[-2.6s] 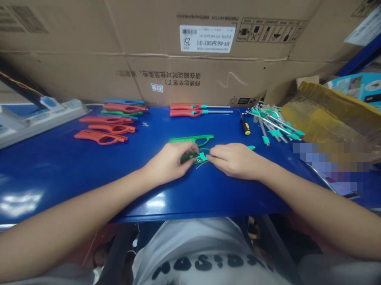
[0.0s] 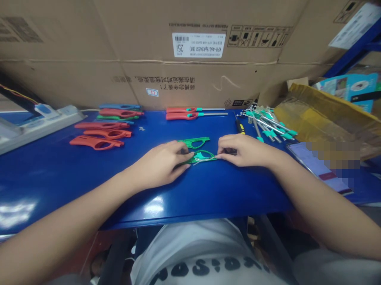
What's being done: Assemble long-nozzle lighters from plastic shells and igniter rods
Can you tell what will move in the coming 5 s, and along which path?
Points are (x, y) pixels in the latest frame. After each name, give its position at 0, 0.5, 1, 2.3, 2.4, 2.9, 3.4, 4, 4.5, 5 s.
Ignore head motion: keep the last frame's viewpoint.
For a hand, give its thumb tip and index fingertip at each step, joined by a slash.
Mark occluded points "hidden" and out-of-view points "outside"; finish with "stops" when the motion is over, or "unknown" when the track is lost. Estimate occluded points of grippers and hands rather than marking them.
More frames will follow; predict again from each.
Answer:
left hand: (188, 165)/(195, 157) (187, 162)/(195, 156) (187, 162)/(194, 156) (188, 162)/(203, 151) (189, 162)/(203, 150) (189, 162)/(202, 152) (189, 162)/(202, 151) (189, 163)/(202, 152) (189, 163)/(201, 152) (196, 156)/(201, 145)
right hand: (219, 156)/(222, 159) (213, 162)/(202, 152) (210, 170)/(196, 156) (253, 120)/(252, 117) (250, 123)/(248, 120) (248, 125)/(249, 123) (246, 126)/(248, 127) (248, 129)/(253, 130) (247, 125)/(252, 129) (230, 126)/(231, 127)

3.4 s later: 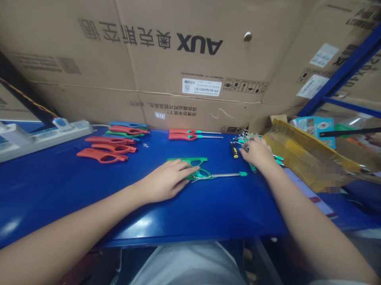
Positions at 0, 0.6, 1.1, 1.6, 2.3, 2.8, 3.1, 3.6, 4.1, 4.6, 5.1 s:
green lighter body with metal nozzle rod: (201, 175) (201, 176) (201, 175) (201, 175) (193, 176) (194, 176) (196, 178) (196, 179) stops
small piezo igniter: hidden hidden hidden (224, 141) (184, 156) (185, 159) (189, 170) (193, 170) (196, 175) stops
left hand: (188, 180)/(201, 171) (188, 181)/(200, 171) (188, 180)/(200, 171) (196, 175)/(200, 164) (189, 160)/(184, 167) (185, 156)/(187, 168) (190, 164)/(189, 177) (196, 167)/(192, 174) (198, 175)/(198, 175) stops
right hand: (240, 150)/(242, 151) (241, 152)/(246, 153) (240, 149)/(245, 153) (225, 149)/(227, 150) (198, 184)/(200, 182) (200, 179)/(201, 180) (200, 177)/(204, 176) (200, 182)/(201, 180) stops

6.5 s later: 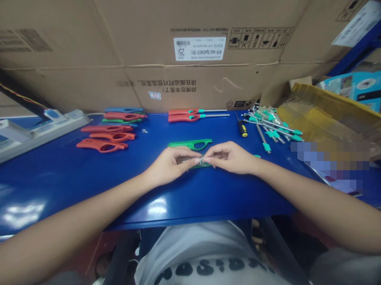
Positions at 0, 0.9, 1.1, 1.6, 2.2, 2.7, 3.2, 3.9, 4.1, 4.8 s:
right hand: (204, 162)/(204, 165) (202, 161)/(204, 162) (203, 159)/(205, 160) (203, 161)/(205, 160) (202, 161)/(204, 160) (202, 157)/(203, 158) (201, 157)/(204, 159) (204, 156)/(208, 156) (203, 155)/(207, 157) (202, 157)/(205, 157)

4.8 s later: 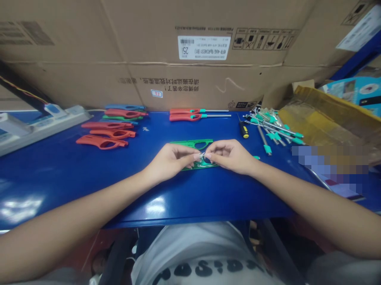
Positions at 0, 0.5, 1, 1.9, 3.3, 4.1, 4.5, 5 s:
green lighter body with metal nozzle rod: (203, 164) (201, 164) (201, 164) (194, 166) (202, 163) (203, 163) (204, 163) (200, 164)
small piezo igniter: (202, 156) (195, 162) (193, 166) (189, 166) hidden hidden hidden hidden
left hand: (204, 158)/(203, 156) (196, 163)/(197, 161) (195, 168)/(190, 168) (186, 172)/(187, 170) (194, 171)/(201, 169) (195, 169)/(202, 168) (196, 169)/(201, 164) (188, 150)/(194, 140)
right hand: (203, 157)/(205, 157) (204, 152)/(205, 155) (204, 151)/(204, 154) (207, 177)/(192, 171) (212, 165)/(209, 166) (214, 157)/(209, 159) (217, 147)/(207, 146) (213, 145)/(216, 142)

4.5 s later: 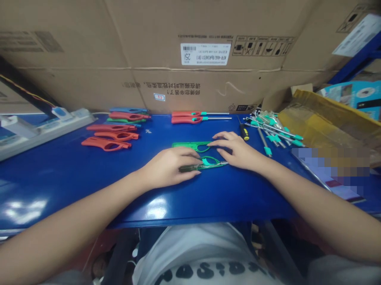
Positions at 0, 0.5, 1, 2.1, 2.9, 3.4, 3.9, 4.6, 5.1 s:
green lighter body with metal nozzle rod: (205, 164) (202, 165) (202, 165) (200, 166) (199, 166) (200, 165) (201, 159) (202, 149) (201, 161)
green plastic shell half: (194, 146) (196, 144) (198, 158) (199, 162) (198, 162) (199, 162) (200, 158) (201, 147) (200, 160)
left hand: (198, 170)/(203, 165) (190, 152)/(196, 142) (191, 167)/(194, 158) (190, 172)/(192, 163) (192, 173)/(192, 163) (189, 169)/(188, 165) (193, 162)/(191, 160) (194, 155)/(192, 148) (199, 168)/(195, 162)
right hand: (218, 149)/(209, 148) (214, 147)/(217, 144) (211, 163)/(205, 151) (211, 168)/(207, 159) (211, 168)/(207, 159) (211, 168)/(206, 159) (212, 162)/(210, 159) (218, 150)/(222, 153) (211, 165)/(212, 162)

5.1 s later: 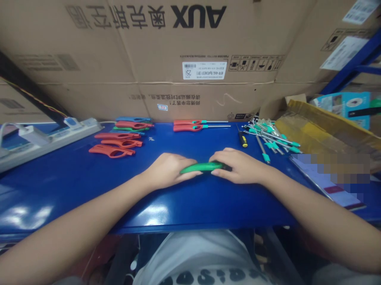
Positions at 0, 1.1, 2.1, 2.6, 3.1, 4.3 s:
left hand: (199, 175)/(196, 169) (196, 167)/(199, 160) (192, 165)/(197, 157) (195, 168)/(190, 171) (194, 168)/(192, 169) (188, 169)/(190, 162)
right hand: (211, 171)/(212, 169) (212, 165)/(208, 159) (214, 163)/(210, 159) (218, 161)/(212, 160) (217, 161)/(212, 161) (239, 140)/(239, 132)

